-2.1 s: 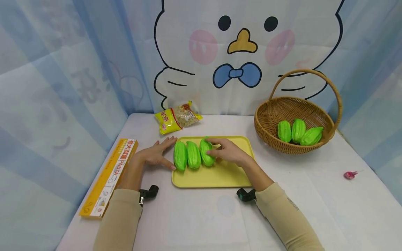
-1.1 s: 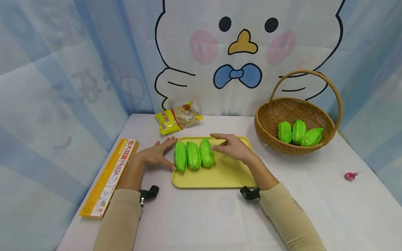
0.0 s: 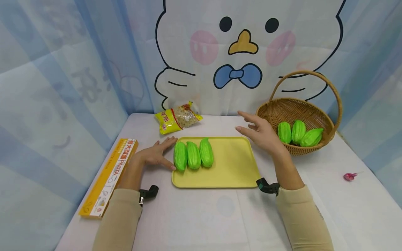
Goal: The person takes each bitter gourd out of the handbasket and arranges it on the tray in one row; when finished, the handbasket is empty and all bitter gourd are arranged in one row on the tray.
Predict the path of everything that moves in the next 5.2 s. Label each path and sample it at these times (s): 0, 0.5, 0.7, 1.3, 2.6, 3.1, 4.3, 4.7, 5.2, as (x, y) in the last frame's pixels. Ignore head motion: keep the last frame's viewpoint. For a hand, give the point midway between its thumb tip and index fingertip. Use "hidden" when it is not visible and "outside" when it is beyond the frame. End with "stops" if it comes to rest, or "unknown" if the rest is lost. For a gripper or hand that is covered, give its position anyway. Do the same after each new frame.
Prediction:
green bitter gourd: (285, 132) (285, 132) (285, 132) (285, 132) (284, 133) (281, 133) (277, 131) (277, 129) (276, 121)
right hand: (238, 120) (249, 114) (254, 111) (270, 109) (280, 121) (280, 127) (273, 130) (274, 127) (274, 116)

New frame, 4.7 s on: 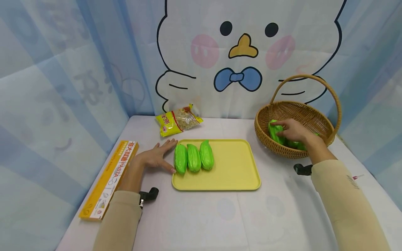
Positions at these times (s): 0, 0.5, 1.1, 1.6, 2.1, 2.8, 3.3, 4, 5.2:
green bitter gourd: (276, 131) (276, 123) (267, 115) (250, 118) (241, 124) (231, 132) (223, 139) (220, 148) (219, 153)
right hand: (274, 130) (274, 119) (267, 110) (252, 114) (244, 120) (233, 128) (225, 134) (220, 141) (219, 146)

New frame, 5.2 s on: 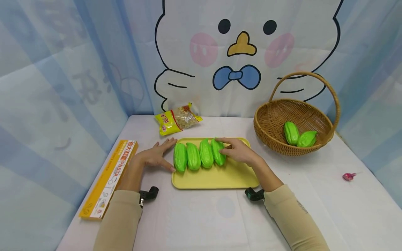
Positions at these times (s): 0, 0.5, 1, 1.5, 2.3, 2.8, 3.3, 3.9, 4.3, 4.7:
right hand: (218, 145) (220, 144) (219, 146) (219, 146) (233, 126) (247, 118) (264, 112) (275, 112) (278, 115) (279, 118)

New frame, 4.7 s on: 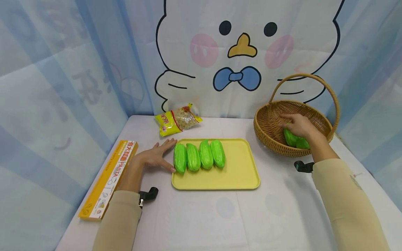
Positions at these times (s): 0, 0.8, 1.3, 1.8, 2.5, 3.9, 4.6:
green bitter gourd: (290, 137) (287, 135) (284, 136) (282, 137) (280, 136) (268, 112) (247, 125)
right hand: (279, 119) (280, 128) (282, 129) (279, 130) (275, 131) (267, 107) (248, 122)

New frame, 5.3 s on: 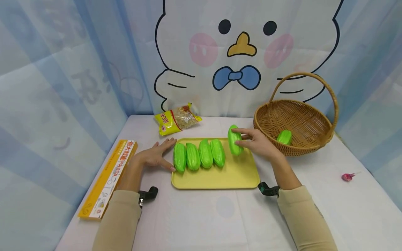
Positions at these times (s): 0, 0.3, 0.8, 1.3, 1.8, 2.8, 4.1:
green bitter gourd: (235, 140) (233, 144) (231, 151) stops
right hand: (234, 136) (232, 139) (229, 145) (228, 146) (229, 145) (245, 122) (275, 112)

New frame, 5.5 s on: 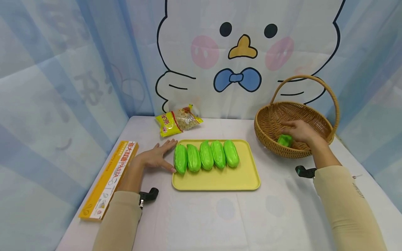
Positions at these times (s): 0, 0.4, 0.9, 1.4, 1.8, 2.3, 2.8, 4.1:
green bitter gourd: (285, 141) (283, 140) (283, 140) (281, 136) (279, 132) (276, 120) (265, 117) (245, 143)
right hand: (280, 126) (280, 133) (279, 135) (279, 129) (277, 125) (274, 115) (264, 114) (243, 140)

